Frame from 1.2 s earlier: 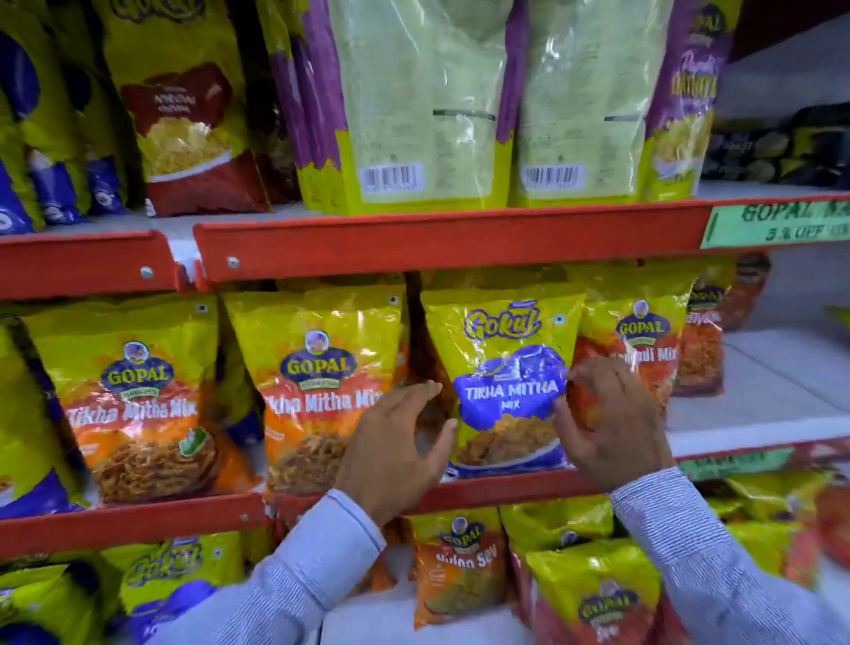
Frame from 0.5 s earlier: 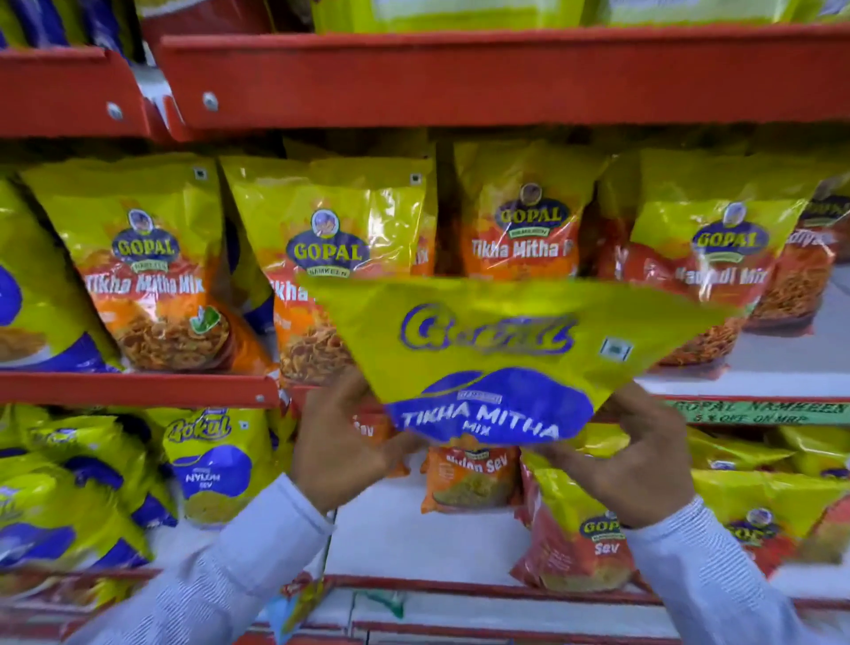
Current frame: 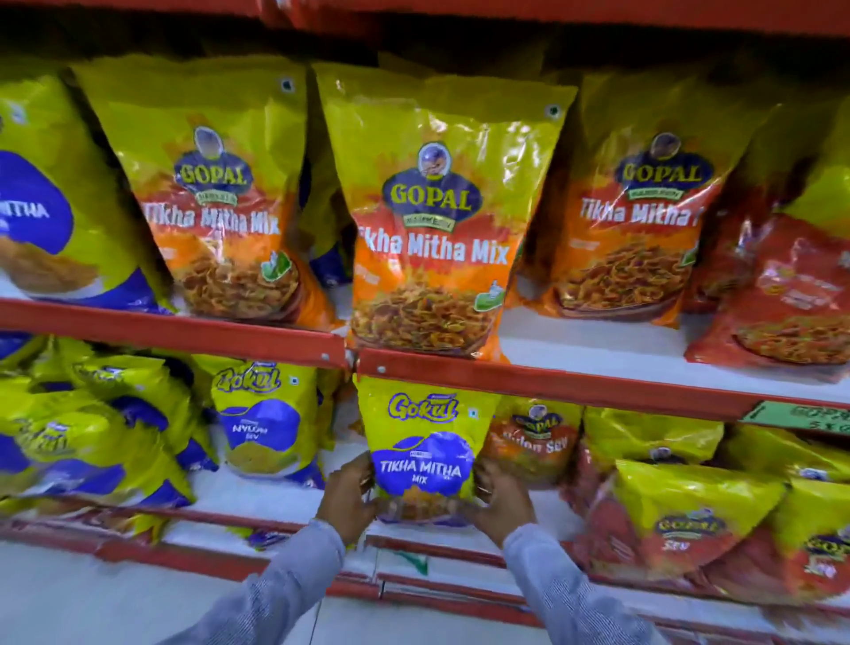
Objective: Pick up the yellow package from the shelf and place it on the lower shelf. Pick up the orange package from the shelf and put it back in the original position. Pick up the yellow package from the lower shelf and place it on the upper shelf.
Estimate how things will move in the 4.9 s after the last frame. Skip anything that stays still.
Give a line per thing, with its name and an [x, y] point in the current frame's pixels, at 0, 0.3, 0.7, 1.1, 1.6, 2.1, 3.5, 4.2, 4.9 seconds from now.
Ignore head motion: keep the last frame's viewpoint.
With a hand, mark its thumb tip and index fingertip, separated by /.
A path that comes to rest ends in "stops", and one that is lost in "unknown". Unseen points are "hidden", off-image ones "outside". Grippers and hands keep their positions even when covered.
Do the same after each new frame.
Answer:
yellow and blue Gokul Tikha Mitha Mix packet: [422, 450] [421, 448] [403, 423] [403, 423] [403, 423] [403, 423] [403, 423] [423, 445] [402, 426]
orange and yellow Gopal Tikha Mitha Mix packet: [212, 199] [212, 199] [212, 199] [212, 199] [192, 200] [270, 130] [698, 252] [664, 250] [664, 250]
left hand: [390, 516]/[406, 461] [382, 477]/[364, 426] [265, 360]/[244, 302] [202, 272]/[149, 217] [173, 263]/[180, 248] [238, 277]/[233, 240] [638, 339]/[575, 260] [390, 485]/[376, 434] [370, 494]/[355, 431]
right hand: [454, 519]/[459, 476] [448, 485]/[462, 452] [357, 348]/[361, 304] [252, 269]/[311, 211] [226, 277]/[251, 238] [357, 296]/[371, 236] [702, 330]/[769, 269] [457, 496]/[465, 455] [411, 498]/[434, 433]

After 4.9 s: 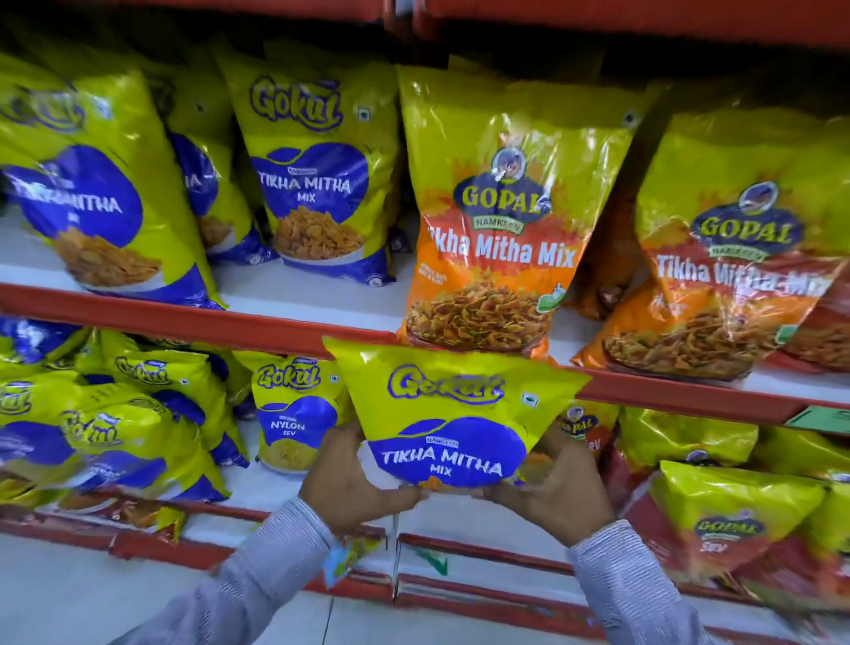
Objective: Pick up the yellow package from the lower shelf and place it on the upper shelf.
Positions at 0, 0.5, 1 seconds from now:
yellow and blue Gokul Tikha Mitha Mix packet: [449, 423] [305, 269] [315, 217]
left hand: [427, 489]/[411, 426] [272, 377]/[262, 298] [278, 275]/[272, 240]
right hand: [472, 492]/[489, 429] [337, 359]/[370, 289] [323, 270]/[346, 241]

